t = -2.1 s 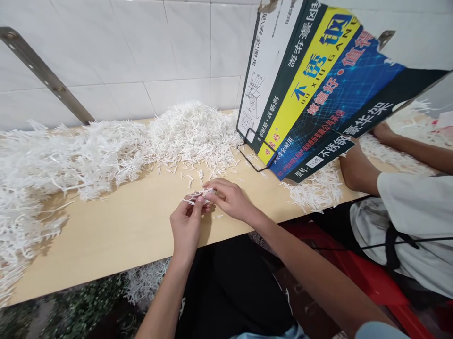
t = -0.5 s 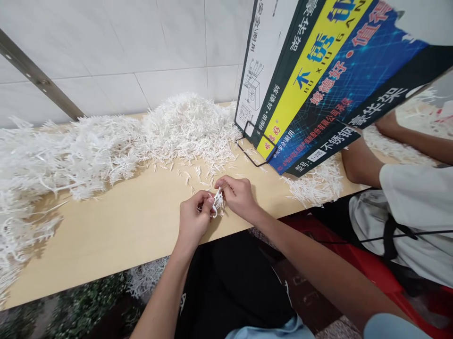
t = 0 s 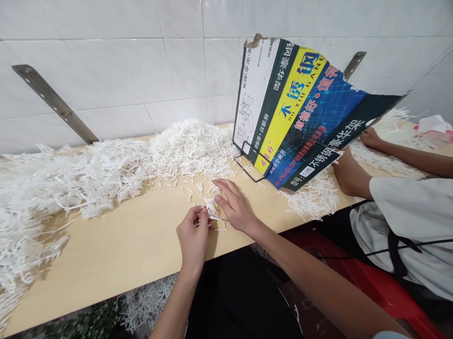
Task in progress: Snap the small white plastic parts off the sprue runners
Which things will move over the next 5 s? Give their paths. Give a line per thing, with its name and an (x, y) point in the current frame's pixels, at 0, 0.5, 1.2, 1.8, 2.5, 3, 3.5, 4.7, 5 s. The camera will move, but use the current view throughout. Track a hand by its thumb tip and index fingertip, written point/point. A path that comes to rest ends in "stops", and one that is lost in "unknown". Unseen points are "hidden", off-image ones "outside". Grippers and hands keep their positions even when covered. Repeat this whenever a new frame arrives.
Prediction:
small white plastic sprue runner: (210, 212) (213, 215) (212, 212) (209, 211) (192, 278) hidden hidden hidden hidden
left hand: (208, 208)/(208, 211) (207, 209)/(209, 214) (211, 207)/(210, 212) (206, 208)/(206, 212) (184, 283)/(187, 270) (172, 313)/(178, 286) (179, 240)/(176, 225) stops
right hand: (215, 196)/(212, 183) (222, 192)/(218, 188) (211, 206)/(212, 210) (214, 199)/(209, 200) (208, 217)/(206, 190) (205, 179)/(209, 162) (181, 195)/(194, 169) (171, 112)/(173, 107) (188, 110)/(185, 116)

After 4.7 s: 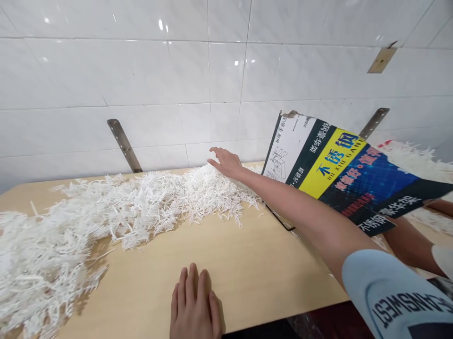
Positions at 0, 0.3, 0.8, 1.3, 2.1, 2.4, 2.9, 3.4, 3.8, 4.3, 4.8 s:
large branched white plastic sprue runner: hidden hidden (144, 228) (134, 258) (203, 324) (247, 296) (258, 310) (257, 307) (256, 312) (256, 305) (260, 318)
left hand: (207, 295)/(206, 269) (207, 294)/(206, 270) (171, 247)/(172, 239) (146, 270)/(144, 263) outside/(263, 338) (208, 292)/(196, 275) (236, 262)/(232, 265) (233, 258)/(232, 262) (227, 262)/(227, 273) (231, 259)/(232, 263) (232, 264)/(235, 270)
right hand: (211, 157)/(211, 152) (230, 160)/(224, 163) (233, 235)/(230, 239) (234, 231)/(233, 237) (208, 313)/(218, 301) (232, 285)/(242, 288) (238, 247)/(244, 262) (237, 248)/(246, 254) (240, 222)/(240, 230) (233, 257)/(237, 260) (243, 223)/(237, 220)

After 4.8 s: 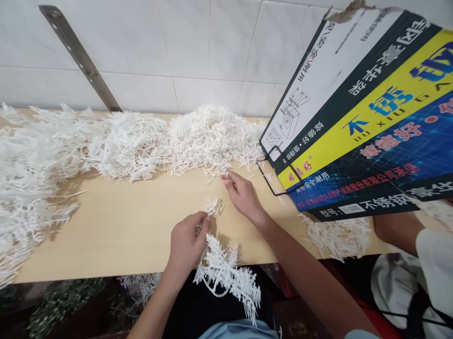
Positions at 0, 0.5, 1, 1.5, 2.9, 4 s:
large branched white plastic sprue runner: (223, 265) (229, 264) (229, 266) (233, 267) (215, 264) (206, 274)
left hand: (207, 218)/(210, 222) (210, 222)/(214, 226) (208, 224)/(217, 223) (213, 222)/(216, 226) (194, 217)/(197, 233) (202, 215)/(202, 233)
right hand: (227, 181)/(222, 178) (229, 181)/(228, 194) (211, 209)/(216, 213) (229, 176)/(227, 177) (220, 205)/(214, 205) (226, 181)/(224, 187)

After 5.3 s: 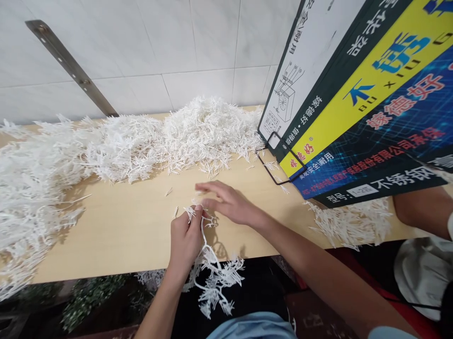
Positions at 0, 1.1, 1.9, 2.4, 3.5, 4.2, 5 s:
large branched white plastic sprue runner: (212, 263) (213, 267) (214, 270) (211, 267) (214, 269) (226, 256) (225, 256)
left hand: (200, 207)/(202, 223) (208, 214)/(198, 234) (212, 217)/(203, 233) (213, 220)/(206, 235) (213, 214)/(207, 230) (215, 212)/(210, 230) (215, 214)/(211, 234)
right hand: (204, 198)/(199, 190) (220, 173)/(221, 187) (203, 218)/(198, 213) (211, 200)/(204, 192) (227, 172)/(226, 183) (226, 175)/(227, 184) (223, 175)/(224, 185)

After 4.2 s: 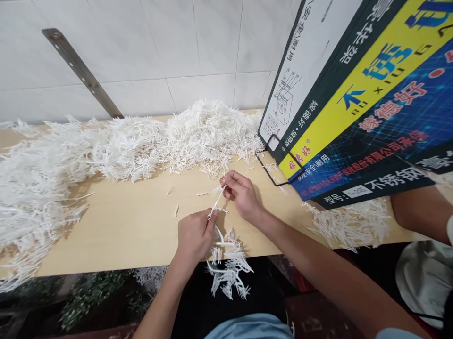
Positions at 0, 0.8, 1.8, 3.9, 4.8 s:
large branched white plastic sprue runner: (224, 254) (223, 254) (222, 253) hidden (194, 239)
right hand: (225, 175)/(226, 184) (222, 175)/(224, 185) (226, 175)/(225, 180) (195, 246)/(179, 216) (200, 197)/(202, 197)

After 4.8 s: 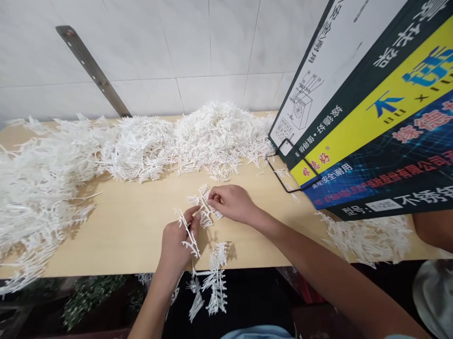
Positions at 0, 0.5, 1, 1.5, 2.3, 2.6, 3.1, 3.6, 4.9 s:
left hand: (197, 216)/(199, 208) (198, 222)/(200, 217) (198, 221)/(200, 219) (198, 222)/(200, 218) (198, 225)/(200, 220) (197, 225)/(200, 220) (196, 224)/(199, 219) (198, 226)/(202, 219) (196, 226)/(195, 216)
right hand: (208, 201)/(210, 201) (227, 179)/(226, 173) (225, 179)/(225, 176) (218, 194)/(221, 194) (236, 167)/(236, 178) (212, 194)/(217, 194) (233, 169)/(233, 181) (243, 162)/(241, 168) (215, 209)/(218, 210)

